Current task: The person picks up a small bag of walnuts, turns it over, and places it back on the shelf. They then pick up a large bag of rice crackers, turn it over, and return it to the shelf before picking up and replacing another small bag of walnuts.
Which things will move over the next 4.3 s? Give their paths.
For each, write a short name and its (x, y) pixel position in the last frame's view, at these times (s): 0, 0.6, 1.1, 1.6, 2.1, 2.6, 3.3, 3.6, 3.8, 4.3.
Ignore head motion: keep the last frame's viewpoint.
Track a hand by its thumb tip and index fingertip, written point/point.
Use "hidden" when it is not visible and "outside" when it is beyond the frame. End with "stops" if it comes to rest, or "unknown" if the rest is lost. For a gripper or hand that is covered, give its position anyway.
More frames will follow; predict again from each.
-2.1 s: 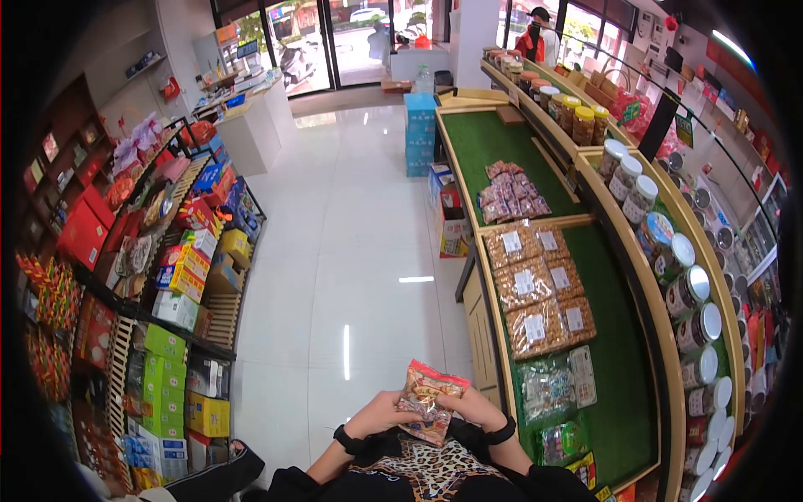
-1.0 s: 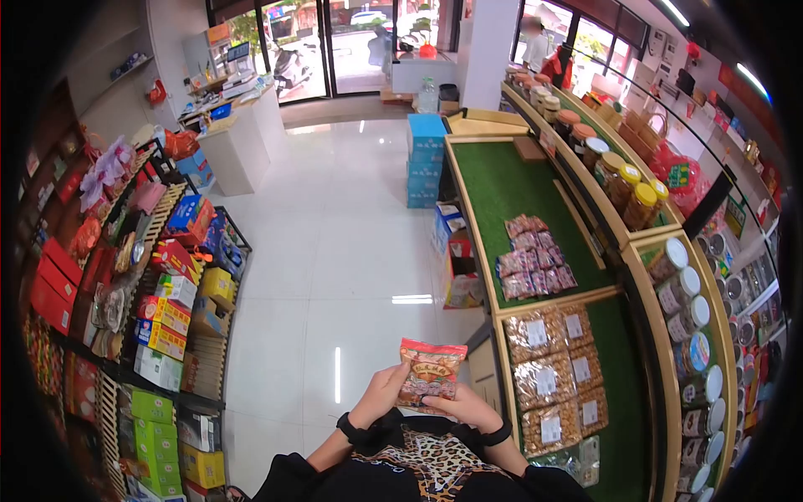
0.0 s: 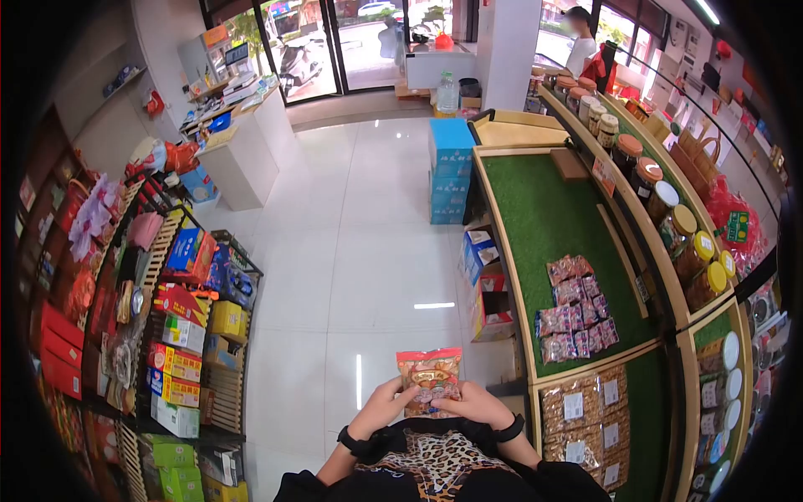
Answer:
small red-edged walnut bag: (429, 380) (513, 288) (559, 252) (551, 252) (552, 274) stops
left hand: (418, 388)/(418, 380) (497, 305)/(490, 301) (545, 252)/(542, 251) (539, 250)/(537, 246) (543, 275)/(540, 268) (532, 262)/(533, 260) (570, 301)/(569, 303) (551, 366)/(552, 368) (531, 412)/(532, 414) (510, 497)/(511, 499)
right hand: (433, 403)/(440, 400) (521, 299)/(518, 301) (559, 265)/(556, 270) (545, 259)/(554, 269) (543, 273)/(555, 284) (540, 288)/(543, 296) (534, 359)/(537, 364) (484, 436)/(489, 442) (457, 470)/(463, 475) outside

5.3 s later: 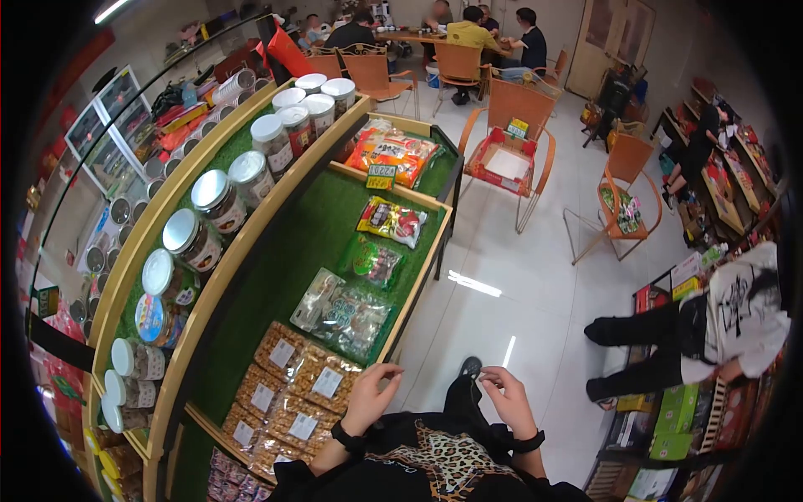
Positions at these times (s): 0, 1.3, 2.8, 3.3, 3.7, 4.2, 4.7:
large orange rice cracker bag: (390, 151) (390, 151) (390, 147) (398, 146) (423, 140) (426, 133) (415, 123)
left hand: (398, 377)/(399, 371) (478, 160)/(477, 159) (420, 172)/(402, 183) (415, 170)/(412, 188) (434, 159)/(435, 179) (440, 144)/(435, 154) (449, 133)/(431, 143)
right hand: (485, 382)/(485, 371) (531, 174)/(528, 170) (432, 146)/(430, 145) (436, 140)/(435, 145) (466, 135)/(461, 142) (469, 127)/(460, 133) (460, 116)/(450, 122)

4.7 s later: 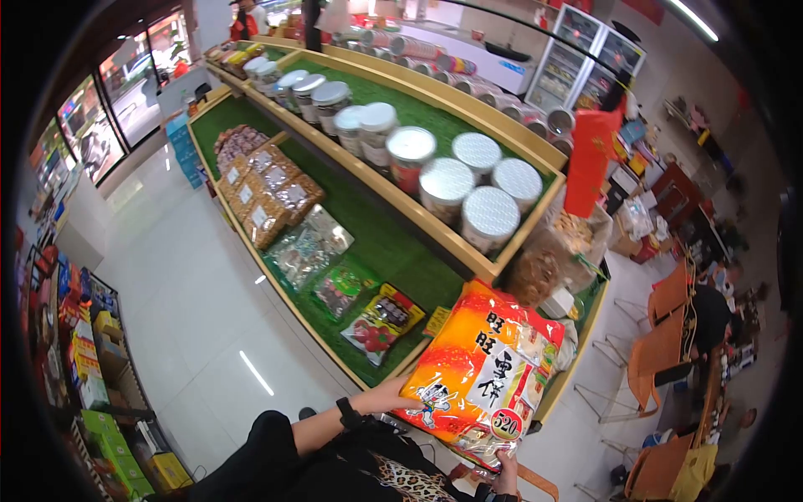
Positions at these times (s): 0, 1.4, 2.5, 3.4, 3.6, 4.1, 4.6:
large orange rice cracker bag: (482, 371) (130, 276) (128, 198) (118, 179) (123, 157) (132, 152) (117, 143)
left hand: (422, 406)/(426, 380) (137, 350)/(136, 341) (115, 245)/(118, 244) (108, 215)/(109, 217) (112, 192)/(112, 194) (117, 180)/(119, 182) (103, 169)/(105, 169)
right hand: (499, 454)/(501, 439) (192, 294)/(198, 279) (163, 209)/(172, 200) (145, 177)/(151, 173) (149, 155)/(155, 152) (152, 150)/(158, 148) (133, 146)/(139, 142)

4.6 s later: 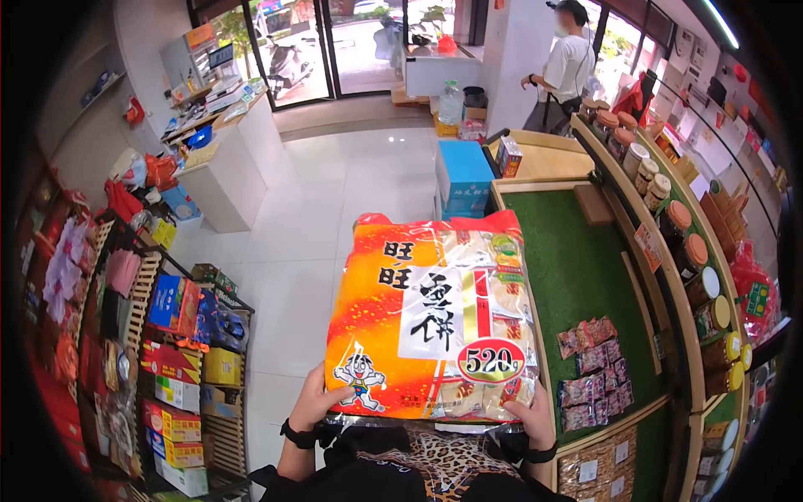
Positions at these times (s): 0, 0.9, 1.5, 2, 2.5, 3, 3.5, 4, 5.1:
large orange rice cracker bag: (433, 319) (476, 207) (547, 212) (584, 228) (559, 202) (553, 217) stops
left hand: (357, 392)/(353, 364) (420, 244)/(413, 234) (509, 209)/(503, 206) (548, 198)/(549, 200) (532, 174)/(533, 180) (522, 203)/(523, 203) (521, 226)/(530, 223) (518, 268)/(525, 266) (553, 324)/(552, 324)
right hand: (506, 405)/(514, 374) (535, 257)/(534, 245) (584, 264)/(585, 260) (582, 279)/(590, 283) (557, 232)/(561, 241) (537, 232)/(543, 247) (528, 254)/(526, 263) (517, 336)/(517, 342) (541, 384)/(541, 390)

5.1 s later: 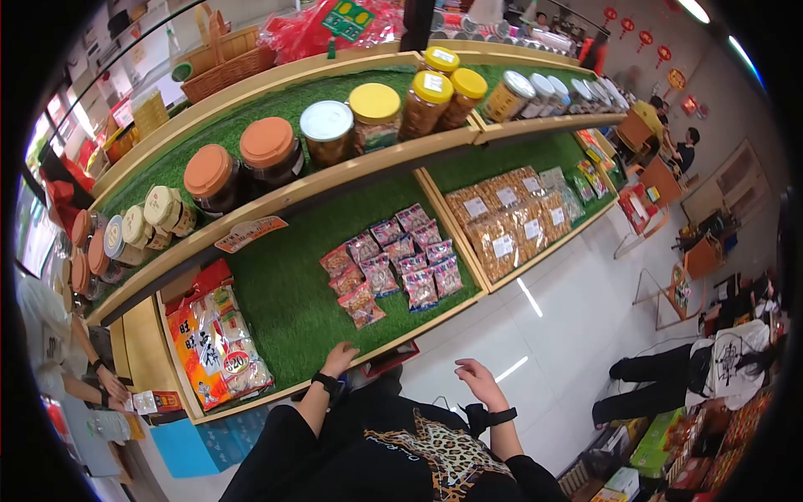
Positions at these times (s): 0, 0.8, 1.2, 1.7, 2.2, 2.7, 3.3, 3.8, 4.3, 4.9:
small red-edged walnut bag: (361, 306) (358, 310) (363, 307) (391, 301) (398, 298) stops
small red-edged walnut bag: (348, 281) (348, 281) (350, 284) (376, 283) stops
left hand: (356, 349)/(351, 342) (350, 306)/(340, 299) (364, 316)/(349, 304) (390, 306)/(372, 300) (397, 324)/(375, 324) (393, 328)/(374, 332) (369, 336)/(356, 338) (317, 361)/(314, 359) (339, 379)/(341, 381) (351, 371)/(351, 375)
right hand: (456, 372)/(456, 363) (364, 304)/(364, 286) (377, 311)/(370, 288) (408, 300)/(400, 277) (414, 315)/(406, 300) (417, 311)/(410, 297) (407, 306)/(402, 295) (383, 331)/(382, 322) (432, 344)/(430, 338) (450, 365)/(449, 358)

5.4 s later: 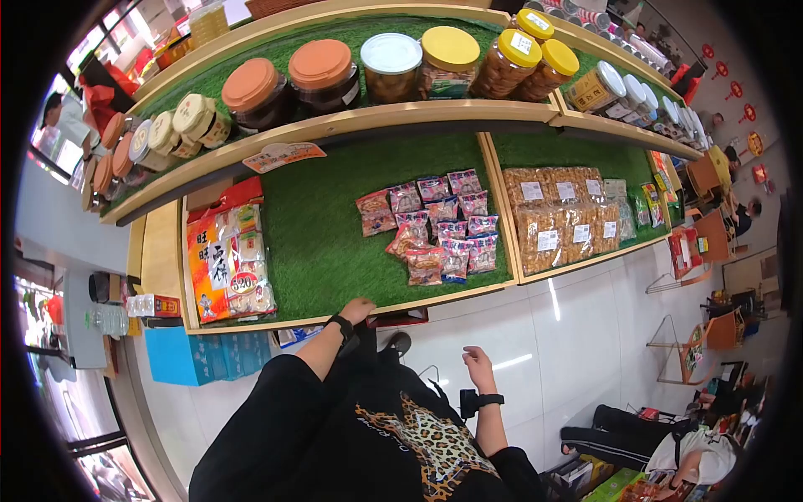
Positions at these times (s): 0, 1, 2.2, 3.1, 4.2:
small red-edged walnut bag: (375, 212) (375, 212) (378, 226) (427, 270) (501, 325)
left hand: (374, 306)/(372, 306) (401, 247)/(397, 242) (363, 223)/(360, 214) (415, 266)/(416, 264) (532, 368)/(534, 365)
right hand: (463, 355)/(465, 348) (418, 276)/(427, 250) (409, 298)/(421, 279) (430, 339)/(445, 329) (545, 421)/(551, 413)

